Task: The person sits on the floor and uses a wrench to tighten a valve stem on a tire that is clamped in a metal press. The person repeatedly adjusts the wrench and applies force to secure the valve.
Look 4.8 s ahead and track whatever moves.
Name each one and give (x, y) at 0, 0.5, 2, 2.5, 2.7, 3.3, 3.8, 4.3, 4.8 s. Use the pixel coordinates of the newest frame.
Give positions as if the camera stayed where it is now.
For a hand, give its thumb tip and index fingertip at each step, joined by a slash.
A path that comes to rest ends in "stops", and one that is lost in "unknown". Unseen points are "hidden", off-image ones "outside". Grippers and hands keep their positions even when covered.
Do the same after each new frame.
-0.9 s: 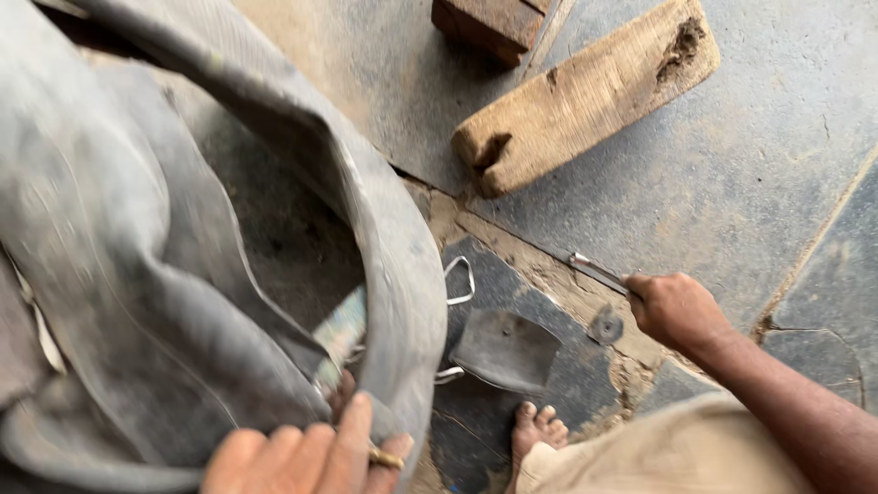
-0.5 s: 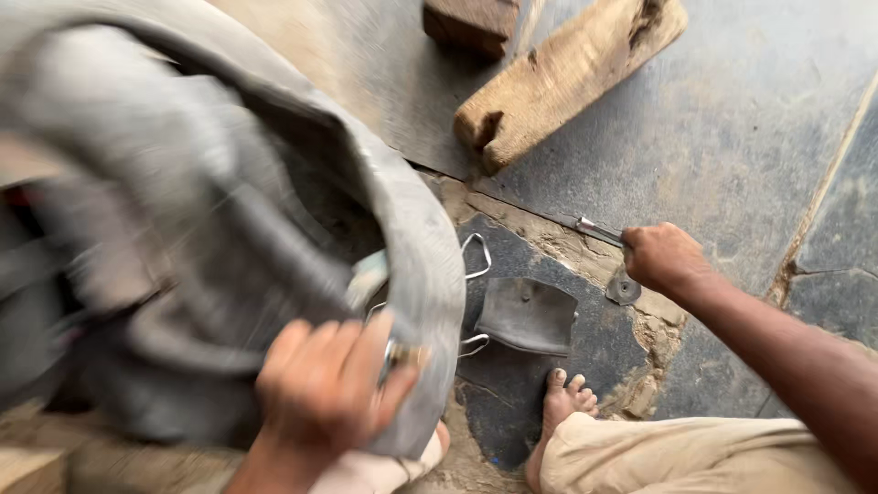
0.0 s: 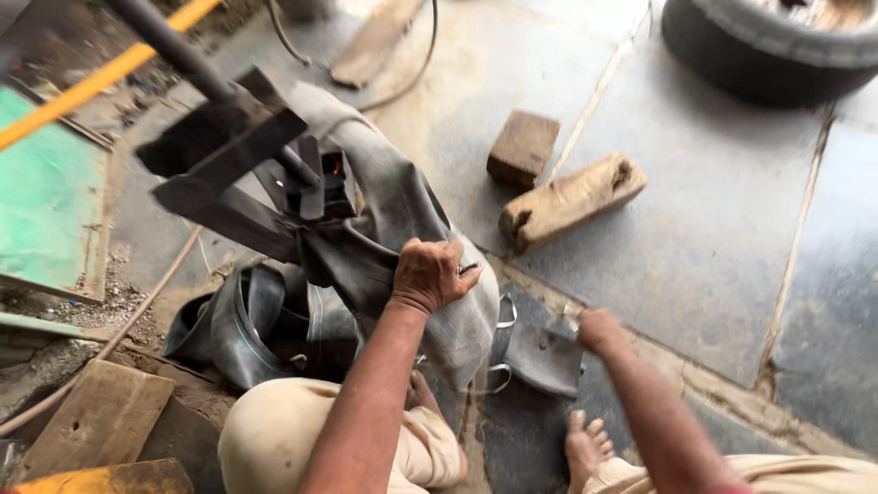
metal socket wrench: (575, 316) (590, 251) (567, 326) (624, 325) (619, 322) (646, 189) (630, 296) (628, 303) (632, 312)
left hand: (479, 270)/(452, 263) (445, 307)/(422, 303) (399, 329)/(384, 313) (422, 325)/(407, 308) stops
right hand: (586, 326)/(581, 323) (607, 260)/(600, 252) (595, 314)/(590, 315) (646, 309)/(641, 314) (639, 307)/(635, 312) (645, 230)/(647, 230) (654, 298)/(656, 297) (653, 299)/(653, 303) (654, 303)/(651, 305)

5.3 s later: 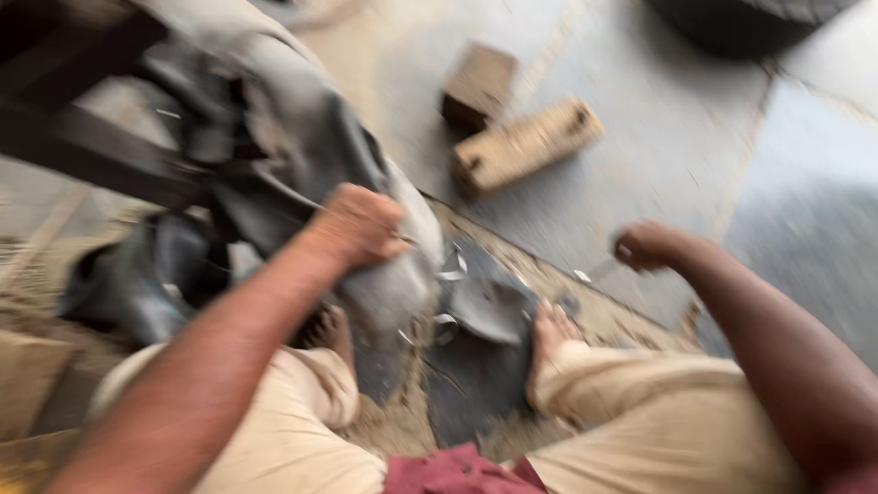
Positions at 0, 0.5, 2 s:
metal socket wrench: (602, 268) (585, 287) (583, 296)
right hand: (630, 263)/(625, 266) (610, 282)/(606, 287) (608, 298)/(598, 300)

